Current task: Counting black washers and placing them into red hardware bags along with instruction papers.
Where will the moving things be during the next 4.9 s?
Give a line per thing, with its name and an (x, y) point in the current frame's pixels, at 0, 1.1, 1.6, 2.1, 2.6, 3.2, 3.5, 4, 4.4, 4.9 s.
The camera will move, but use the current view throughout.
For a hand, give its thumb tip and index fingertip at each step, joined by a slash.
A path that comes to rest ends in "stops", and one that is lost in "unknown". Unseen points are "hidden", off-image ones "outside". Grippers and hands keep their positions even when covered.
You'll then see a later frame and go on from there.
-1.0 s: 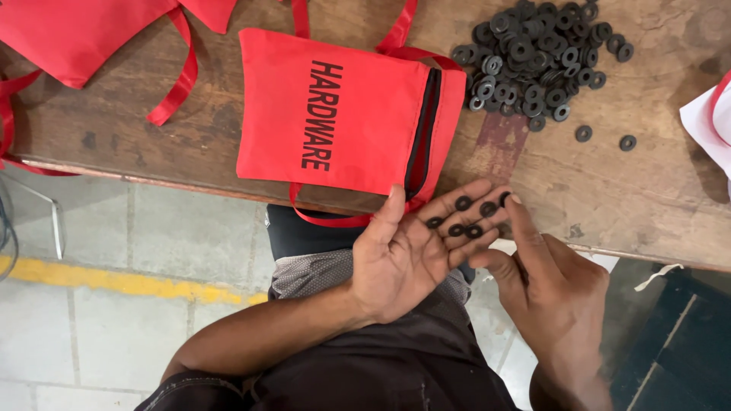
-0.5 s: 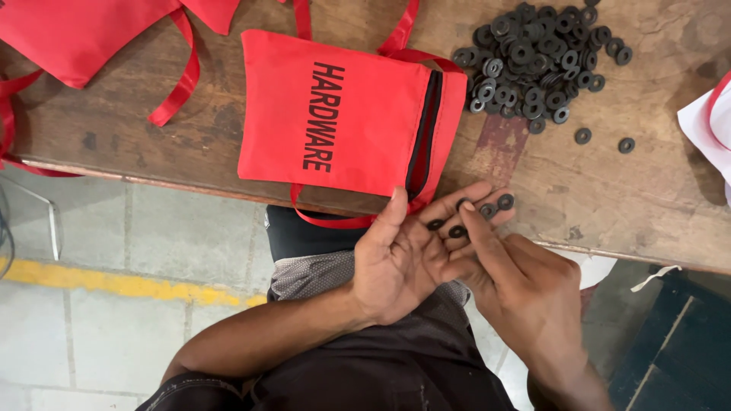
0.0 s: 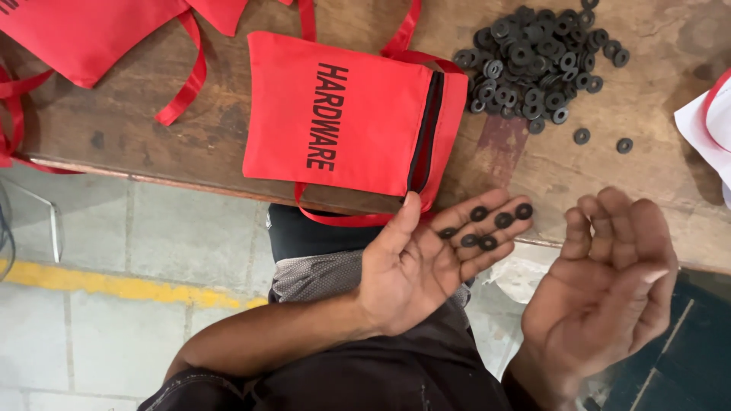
red HARDWARE zip bag: (354, 116) (354, 116) (349, 164) (342, 176) (328, 171) (370, 198) (359, 188) (356, 187) (356, 160) (356, 160)
handful of black washers: (485, 226) hidden (510, 212) (418, 195) hidden hidden hidden hidden hidden hidden
instruction paper in clear sleeve: hidden hidden hidden hidden hidden hidden outside outside (601, 280) (512, 239)
left hand: (409, 190)/(504, 194) (516, 231)/(572, 209) (404, 185)/(390, 165) (390, 197)/(386, 181) (316, 211)/(307, 193) (414, 222)/(413, 205) (431, 213)/(428, 195) (428, 209)/(423, 189) (568, 287)/(582, 209) (474, 248)/(485, 225)
right hand: (648, 275)/(636, 216) (529, 208)/(504, 179) (576, 173)/(497, 170) (472, 131)/(406, 159) (443, 112)/(321, 149) (720, 173)/(723, 142) outside outside (666, 253)/(676, 224) outside

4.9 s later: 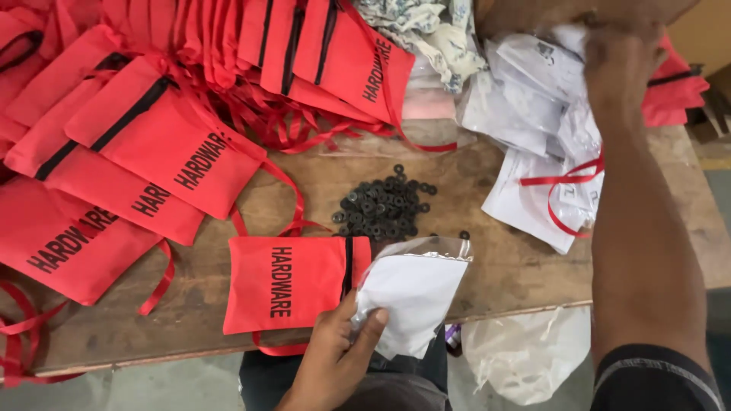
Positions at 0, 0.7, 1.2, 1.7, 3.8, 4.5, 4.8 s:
red HARDWARE zip bag: (297, 283) (297, 283) (297, 283) (297, 283) (297, 283) (297, 283) (270, 290)
instruction paper in clear sleeve: (409, 297) (399, 272) hidden hidden hidden hidden hidden
printed instruction paper in clear sleeve: hidden (440, 192) (395, 247) (408, 246) (303, 311) (384, 299) (409, 295)
left hand: (384, 313)/(390, 293) (358, 265)/(386, 248) (358, 258)/(383, 243) (386, 272)/(402, 241) (316, 342)/(319, 354) (338, 313)/(326, 285) (323, 344)/(291, 290)
right hand: (591, 60)/(598, 37) (494, 245)/(489, 225) (442, 295)/(446, 295) (435, 207)/(442, 173) unknown

